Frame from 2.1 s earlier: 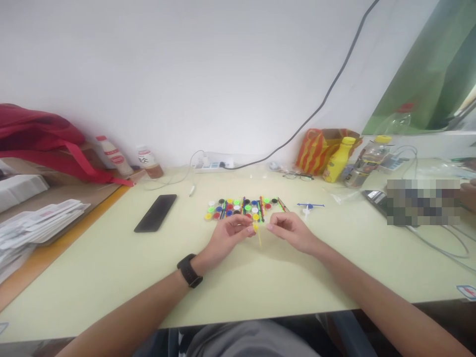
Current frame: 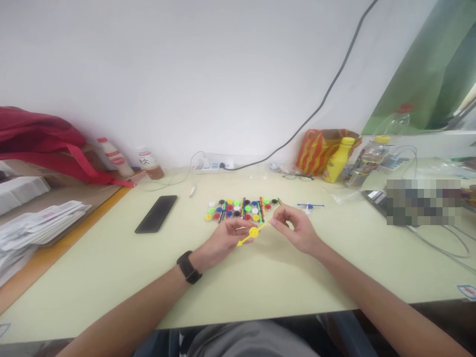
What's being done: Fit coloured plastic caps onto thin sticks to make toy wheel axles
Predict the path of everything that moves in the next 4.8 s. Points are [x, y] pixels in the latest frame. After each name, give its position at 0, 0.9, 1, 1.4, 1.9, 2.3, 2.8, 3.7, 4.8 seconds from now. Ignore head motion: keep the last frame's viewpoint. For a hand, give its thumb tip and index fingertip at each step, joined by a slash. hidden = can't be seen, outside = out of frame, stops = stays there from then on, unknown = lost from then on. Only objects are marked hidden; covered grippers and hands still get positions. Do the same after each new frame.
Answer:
yellow plastic cap with stick: [254, 232] [274, 216] [282, 214] [299, 237] [307, 214] [310, 212] hidden hidden hidden
left hand: [254, 240]/[254, 229] [261, 247]/[260, 233] [260, 245]/[260, 235] [262, 244]/[260, 238] [262, 244]/[260, 240] stops
right hand: [271, 221]/[274, 225] [277, 222]/[278, 224] [285, 219]/[285, 220] [302, 238]/[303, 244] [309, 219]/[311, 226] [310, 211]/[312, 218] [302, 209]/[305, 213] [289, 212]/[290, 216] [286, 213]/[294, 215]

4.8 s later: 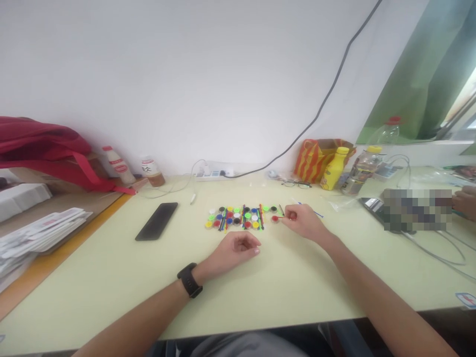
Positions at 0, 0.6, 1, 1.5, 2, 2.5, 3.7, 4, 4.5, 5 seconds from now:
red plastic cap with stick: [275, 219] [257, 247] [251, 238] [251, 235] [253, 240] [256, 242] [252, 230] stops
left hand: [262, 252]/[260, 249] [260, 255]/[259, 253] [259, 249]/[257, 237] [255, 241]/[257, 235] [254, 245]/[258, 241] [258, 251]/[262, 243] [251, 233]/[250, 227] [252, 234]/[251, 228] stops
right hand: [286, 220]/[294, 222] [271, 234]/[273, 238] [263, 231]/[258, 232] [261, 239]/[259, 242] [261, 240]/[261, 244] [261, 236]/[259, 237] [268, 222]/[263, 218] [263, 228]/[271, 237] [262, 232]/[260, 215] [262, 230]/[271, 237]

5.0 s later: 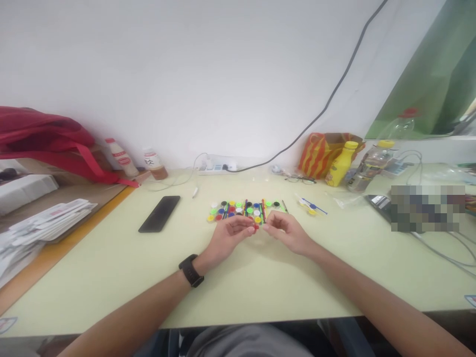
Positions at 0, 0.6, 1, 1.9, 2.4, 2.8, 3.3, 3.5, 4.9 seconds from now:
right hand: [264, 225]/[273, 233] [267, 231]/[269, 202] [269, 224]/[272, 233] [267, 233]/[261, 224] [260, 235]/[259, 231] [266, 232]/[264, 204] [273, 222]/[288, 248] [264, 228]/[268, 229] [262, 234]/[276, 240]

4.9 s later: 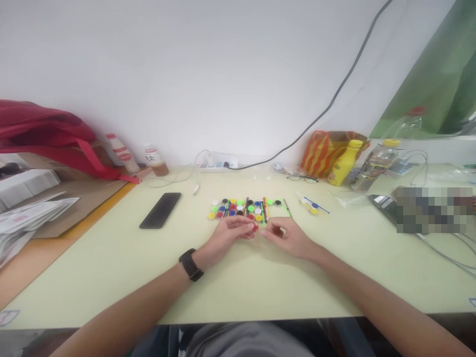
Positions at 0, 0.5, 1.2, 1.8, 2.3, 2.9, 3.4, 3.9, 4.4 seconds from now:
red plastic cap with stick: [255, 228] [256, 227] [256, 228] [256, 226] [259, 229] [258, 226] [257, 227] [260, 229] [316, 194]
right hand: [263, 232]/[277, 239] [262, 233]/[260, 226] [266, 230]/[261, 206] [272, 226]/[288, 243] [261, 233]/[263, 232] [271, 216]/[270, 226] [261, 231]/[262, 223] [264, 232]/[267, 239] [314, 205]/[319, 212]

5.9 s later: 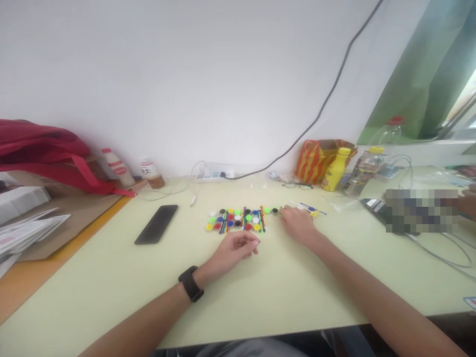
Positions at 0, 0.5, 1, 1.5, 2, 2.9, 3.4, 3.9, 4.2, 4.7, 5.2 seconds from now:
green plastic cap with stick: [268, 210] [268, 210] [268, 210] [274, 214] [271, 243] [250, 237] [253, 237] [253, 239] [255, 241] [256, 235] [257, 236]
left hand: [260, 243]/[260, 247] [258, 239]/[260, 246] [257, 236]/[258, 244] [257, 237]/[256, 243] [264, 256]/[260, 240] [260, 246]/[257, 236] [259, 244]/[261, 235] [257, 245]/[257, 242] [260, 246]/[263, 241] [254, 238]/[252, 232] [256, 241]/[253, 234]
right hand: [287, 218]/[284, 220] [288, 209]/[287, 212] [281, 215]/[276, 215] [287, 216]/[283, 219] [283, 238]/[284, 242] [266, 235]/[262, 232] [263, 240]/[260, 243] [262, 240]/[261, 242] [262, 235]/[261, 236] [271, 227]/[266, 206] [262, 237]/[266, 239]

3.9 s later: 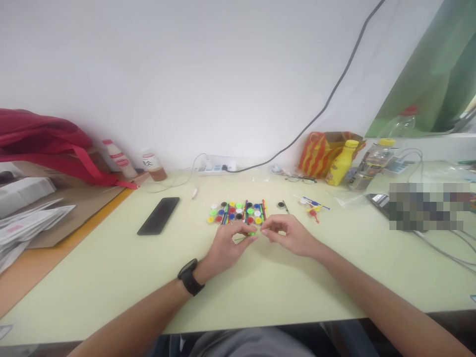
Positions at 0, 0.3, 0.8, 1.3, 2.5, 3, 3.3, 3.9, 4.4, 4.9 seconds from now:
left hand: [257, 237]/[257, 234] [260, 239]/[264, 234] [255, 231]/[252, 225] [256, 234]/[254, 227] [256, 235]/[253, 226] stops
right hand: [263, 233]/[262, 235] [263, 228]/[262, 229] [272, 221]/[267, 199] [262, 230]/[267, 232] [271, 214]/[277, 233] [272, 215]/[289, 222] [277, 208]/[297, 219] [282, 211]/[279, 202] [285, 212]/[275, 205] [288, 212]/[280, 212]

